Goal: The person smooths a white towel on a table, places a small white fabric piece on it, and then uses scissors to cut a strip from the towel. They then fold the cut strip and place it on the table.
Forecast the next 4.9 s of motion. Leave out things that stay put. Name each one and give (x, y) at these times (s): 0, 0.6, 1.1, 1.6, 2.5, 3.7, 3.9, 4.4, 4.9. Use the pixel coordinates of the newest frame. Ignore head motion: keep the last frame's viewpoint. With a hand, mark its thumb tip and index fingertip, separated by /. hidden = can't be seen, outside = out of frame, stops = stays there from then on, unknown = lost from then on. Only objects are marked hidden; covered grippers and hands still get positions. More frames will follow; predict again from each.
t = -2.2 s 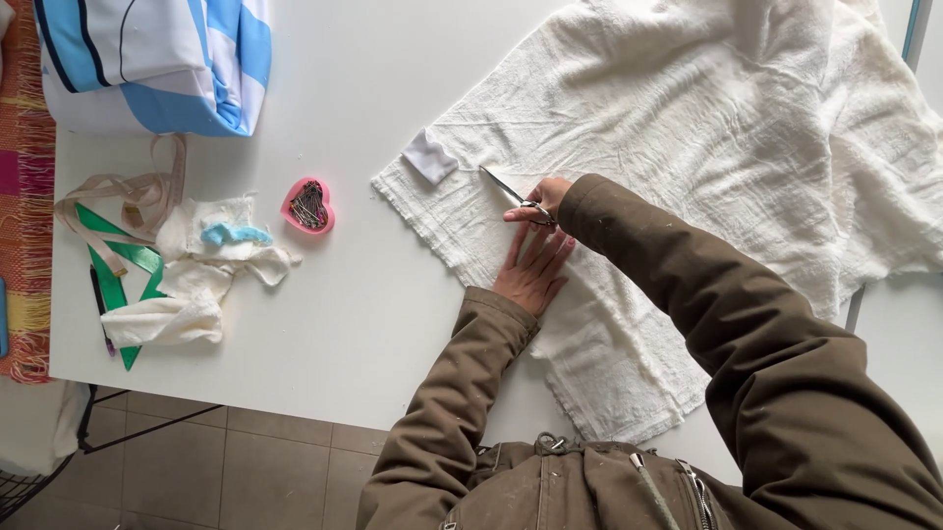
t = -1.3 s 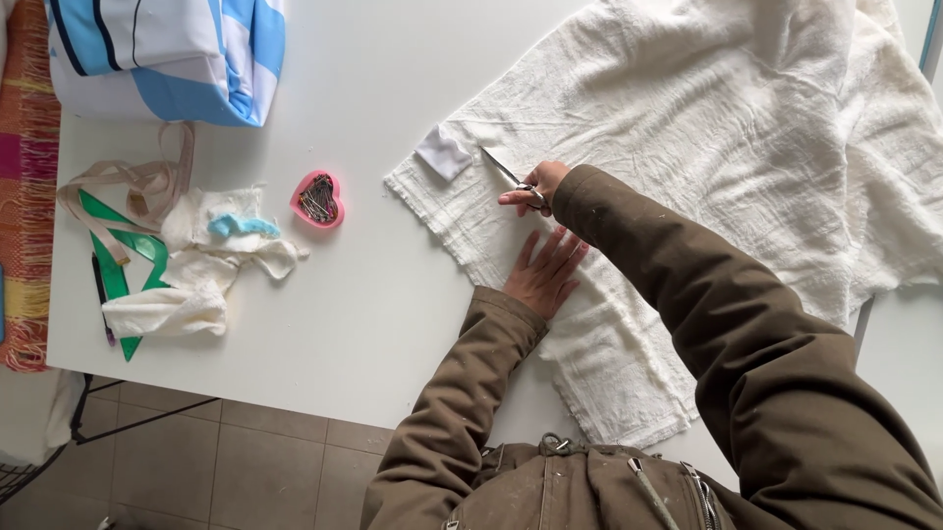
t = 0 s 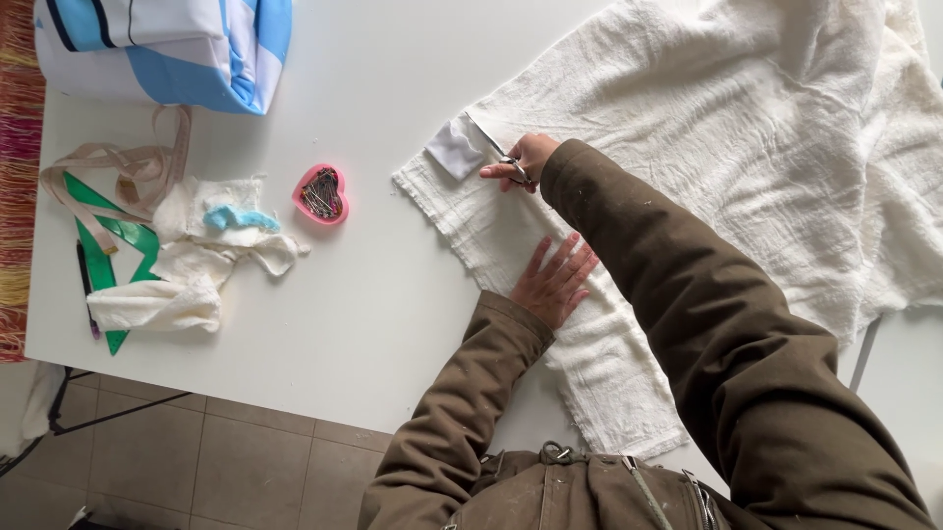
metal scissors: (500, 152) (496, 140) (494, 134) (489, 130) (716, 231) stops
white towel strip: hidden hidden hidden hidden (574, 380) (680, 456) (691, 465) (682, 459) (653, 435)
small white fabric piece: (455, 150) (455, 150) (455, 150) (455, 150) (455, 150) hidden hidden hidden (533, 370)
left hand: (587, 294)/(594, 256) (589, 300)/(595, 264) (592, 299)/(591, 271) (590, 302)/(585, 277) (526, 326)/(520, 281) (560, 368)/(559, 329) (559, 367)/(559, 328) (558, 366)/(556, 328) (526, 374)/(545, 348)
right hand: (483, 176)/(509, 187) (473, 163)/(503, 176) (470, 159)/(499, 168) (468, 156)/(497, 166) (675, 489)/(714, 443) (858, 523)/(861, 529) outside outside outside/(841, 529)

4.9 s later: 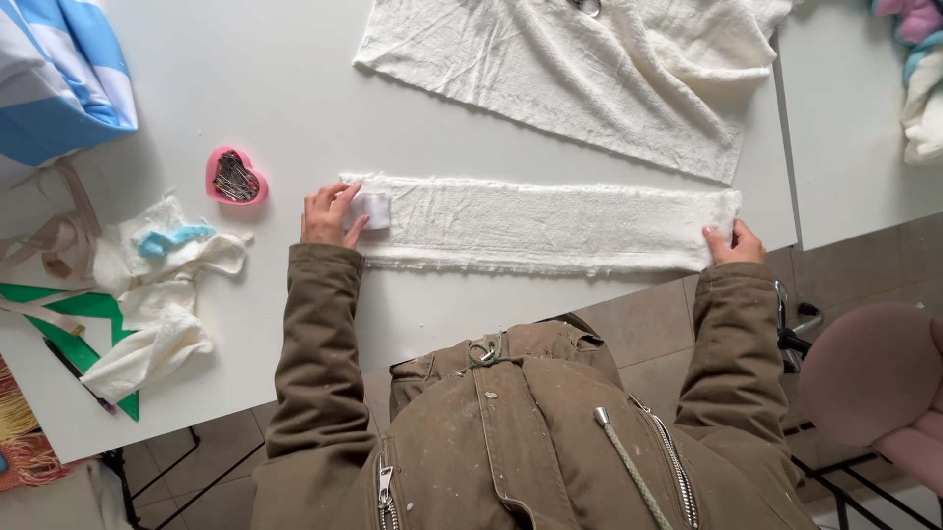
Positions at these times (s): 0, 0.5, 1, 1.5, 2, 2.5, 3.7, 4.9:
white towel strip: (542, 225) (559, 239) (493, 260) (487, 257) (488, 255) (494, 253) (530, 232) (530, 232)
small white fabric piece: (370, 211) (351, 182) (366, 182) (366, 182) (366, 182) (366, 182) (442, 255) (502, 257)
left hand: (362, 216)/(357, 181) (352, 185)/(339, 181) (453, 259)/(453, 248) (409, 253)/(404, 235) (404, 250)/(397, 239) (409, 248)/(399, 243) (429, 264)/(426, 261) (477, 276)/(489, 261)
right hand: (707, 227)/(715, 220) (725, 221)/(742, 221) (546, 273)/(553, 251) (539, 283)/(549, 246) (529, 275)/(549, 236) (550, 262)/(573, 222) (463, 256)/(463, 224) (523, 290)/(531, 255)

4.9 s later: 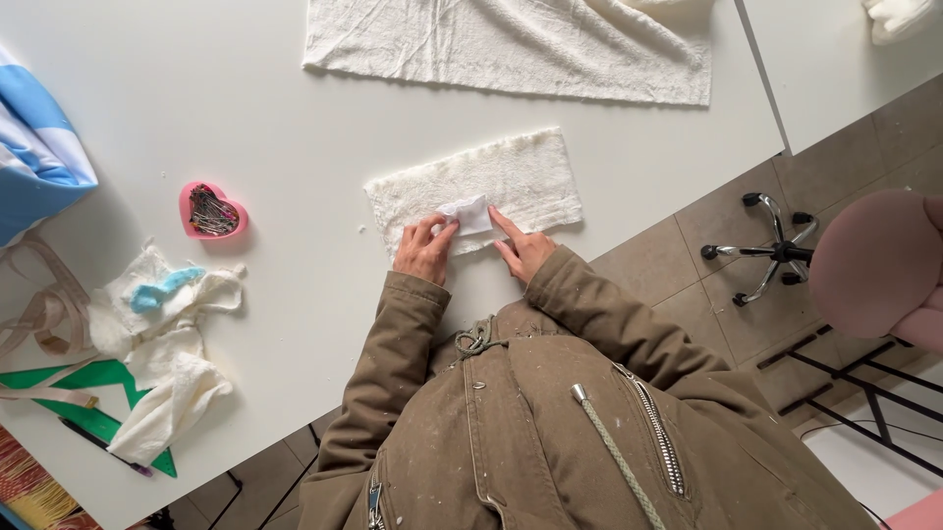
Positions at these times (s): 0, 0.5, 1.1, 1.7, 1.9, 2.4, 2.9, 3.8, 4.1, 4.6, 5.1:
white towel strip: (479, 180) (479, 180) (472, 203) (469, 214) (467, 212) (458, 212) (478, 205) (491, 206) (494, 209) (502, 225) (498, 223)
small white fabric piece: (467, 216) (466, 218) (309, 195) (287, 216) stops
left hand: (446, 242)/(455, 224) (431, 228)/(431, 219) (316, 216)/(282, 209) (390, 216)/(386, 215) (371, 228)/(367, 227) (351, 221)/(349, 224) (388, 230)/(385, 230) (395, 216)/(391, 211) (397, 227)/(398, 218) (402, 277)/(420, 263) (449, 265)/(436, 244)
right hand: (496, 244)/(496, 207) (516, 225)/(514, 203) (546, 178)/(569, 162) (531, 164)/(544, 168) (552, 156)/(558, 169) (547, 161)/(556, 171) (550, 174)/(571, 173) (555, 163)/(556, 151) (564, 170)/(567, 168) (593, 212)/(582, 215) (560, 219)/(554, 193)

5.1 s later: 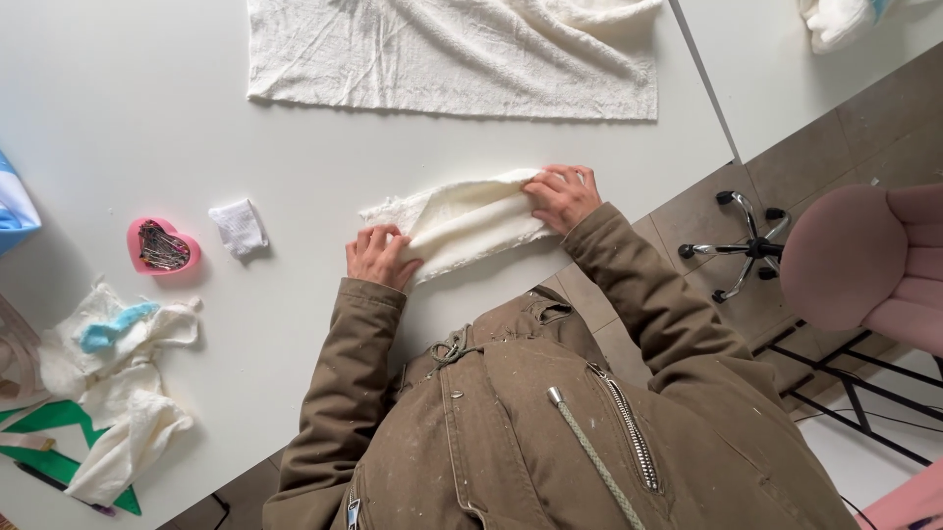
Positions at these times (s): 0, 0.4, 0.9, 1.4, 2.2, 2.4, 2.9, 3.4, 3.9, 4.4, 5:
white towel strip: (464, 221) (466, 227) (406, 269) (298, 324) (437, 302) (479, 285) (555, 235) (711, 213) (837, 235) (723, 208) (671, 212)
blue and white fleece garment: (846, 21) (846, 21) (846, 21) (846, 21) (846, 21) (846, 21) (874, 68) outside outside outside outside
left hand: (421, 263)/(407, 241) (402, 244)/(390, 236) (392, 287)/(383, 266) (260, 306)/(275, 268) (399, 290)/(413, 253) (444, 271)/(452, 237) (522, 241)/(517, 209) (682, 206)/(671, 177) (808, 223)/(788, 193) (715, 183)/(715, 172) (664, 186)/(663, 171)
right hand: (534, 215)/(527, 189) (525, 220)/(525, 209) (420, 289)/(422, 268) (333, 351)/(341, 323) (533, 338)/(554, 323) (591, 271)/(623, 256) (766, 214)/(790, 188) (862, 181)/(871, 135) (901, 102)/(892, 78) (827, 235)/(825, 155) outside

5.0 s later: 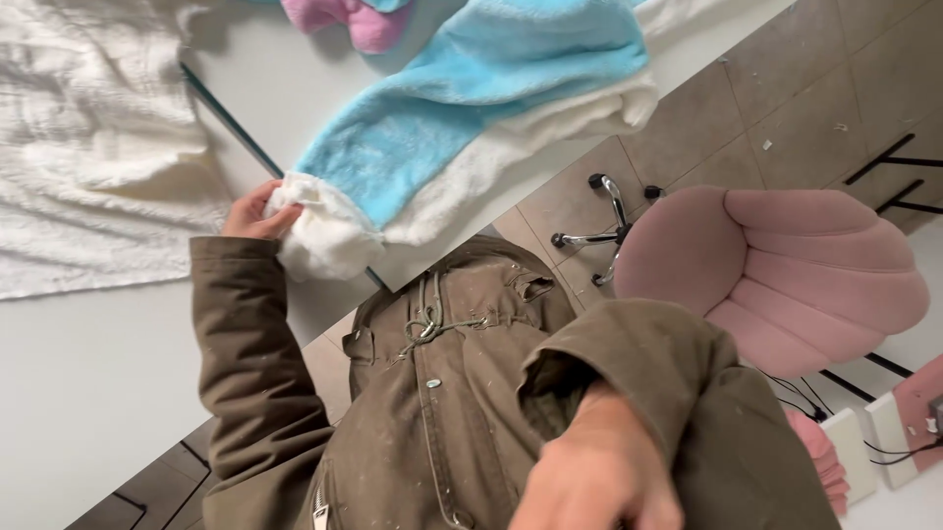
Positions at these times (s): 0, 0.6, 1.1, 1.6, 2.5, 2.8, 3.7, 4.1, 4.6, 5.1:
white towel strip: (327, 228) (329, 232) (326, 231) (357, 231) (172, 278) (154, 385) (226, 262) (236, 271) (237, 282) (229, 277)
left hand: (299, 210)/(299, 187) (305, 210)/(305, 186) (296, 210)/(294, 187) (311, 239)/(298, 214) outside outside (89, 462)/(48, 457) (44, 475)/(31, 472) (27, 484)/(26, 481) (128, 421)/(74, 407)
right hand: outside outside/(614, 517) outside/(630, 507) (416, 293)/(407, 264) (131, 274)/(71, 284) (148, 423)/(99, 417) (253, 157)/(216, 154) (287, 158)/(271, 157) (328, 165)/(311, 175) (287, 183)/(271, 136)

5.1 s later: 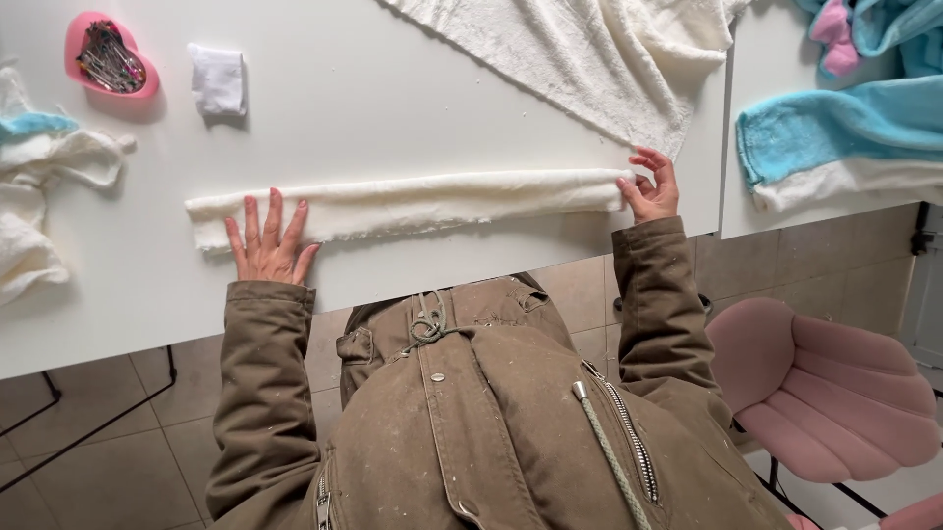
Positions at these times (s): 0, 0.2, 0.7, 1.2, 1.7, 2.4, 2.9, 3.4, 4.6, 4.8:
large white towel: (597, 52) (597, 52) (597, 52) outside outside outside outside outside outside outside
left hand: (320, 251)/(306, 209) (314, 251)/(302, 207) (320, 237)/(293, 187) (374, 55)/outside outside outside outside outside outside outside
right hand: (618, 179)/(642, 148) (610, 181)/(623, 156) (551, 221)/(567, 174) (594, 178)/(611, 134) (585, 67)/(611, 5) outside outside outside outside (607, 24)/outside

